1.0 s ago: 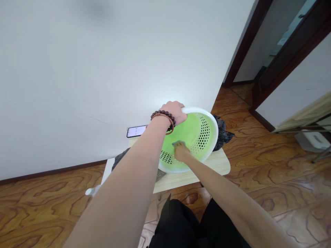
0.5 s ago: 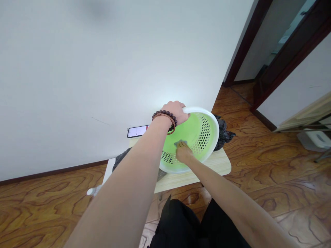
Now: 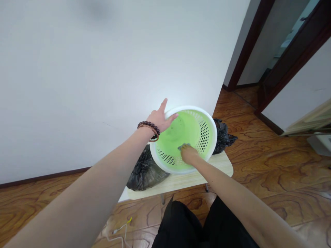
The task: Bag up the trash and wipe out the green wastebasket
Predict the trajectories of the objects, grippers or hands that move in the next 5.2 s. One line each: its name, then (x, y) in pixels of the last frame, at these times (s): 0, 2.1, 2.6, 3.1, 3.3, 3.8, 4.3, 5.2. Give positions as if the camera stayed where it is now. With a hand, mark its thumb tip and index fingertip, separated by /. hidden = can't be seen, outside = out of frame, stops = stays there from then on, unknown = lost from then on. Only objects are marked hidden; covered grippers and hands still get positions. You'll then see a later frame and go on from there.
green wastebasket with white rim: (184, 139) (182, 143) (182, 142) (181, 143) (180, 143) (175, 144) (173, 144) (172, 147)
small gray cleaning cloth: (183, 147) (161, 150) (159, 148) (160, 149) (167, 152) (184, 144) (181, 146) (176, 150)
left hand: (175, 118)/(166, 99) (174, 117)/(178, 114) (174, 117)/(177, 115) (177, 116)/(177, 114) (178, 116)/(174, 115) (163, 120)/(168, 105) (167, 122)/(169, 120) (169, 124)/(165, 120)
right hand: (183, 153)/(181, 149) (167, 154)/(164, 152) (164, 152)/(162, 150) (164, 153)/(161, 150) (168, 156)/(166, 152) (182, 152)/(182, 148) unknown

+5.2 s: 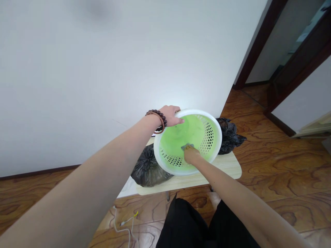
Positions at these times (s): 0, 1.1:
left hand: (186, 120)/(181, 117) (202, 120)/(196, 118)

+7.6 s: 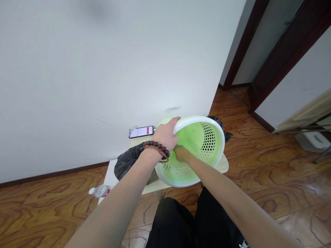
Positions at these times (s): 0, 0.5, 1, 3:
green wastebasket with white rim: (190, 150) (190, 150) (191, 151) (190, 143)
left hand: (175, 135)/(180, 117) (174, 135)/(180, 118) (175, 136)/(179, 117) (167, 140)/(168, 127)

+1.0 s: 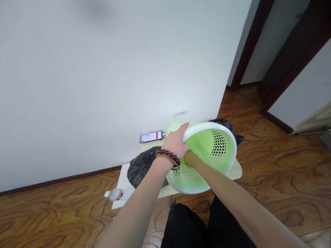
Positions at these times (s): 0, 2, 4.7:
green wastebasket with white rim: (201, 156) (200, 148) (196, 141)
left hand: (184, 142)/(188, 123) (177, 146)/(178, 133) (193, 120)/(198, 116)
right hand: (182, 161)/(182, 157) (179, 153)/(178, 149) (181, 150)/(179, 146)

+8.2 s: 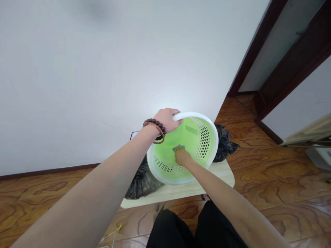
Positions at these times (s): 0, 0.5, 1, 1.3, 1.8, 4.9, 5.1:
small gray cleaning cloth: (178, 148) (184, 147) (188, 143) (187, 146) (185, 144) (179, 148) (171, 149)
left hand: (183, 121)/(182, 118) (170, 119)/(175, 96) (165, 123)/(162, 110) (174, 120)/(186, 106) (187, 118)/(173, 116) (177, 123)/(180, 119) (177, 123)/(180, 119)
right hand: (178, 155)/(175, 150) (179, 155)/(180, 151) (181, 154)/(186, 147) (180, 156)/(184, 148) (181, 152)/(183, 145) (182, 153)/(180, 152) (174, 152)/(171, 152)

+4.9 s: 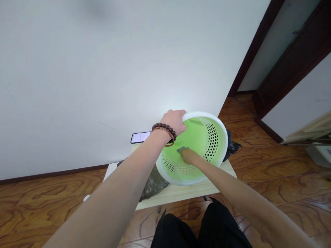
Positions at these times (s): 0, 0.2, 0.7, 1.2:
small gray cleaning cloth: (182, 149) (174, 151) (181, 152) (175, 156)
right hand: (185, 154)/(183, 153) (178, 154)/(174, 153) (181, 157)/(178, 157) (180, 161)/(176, 157)

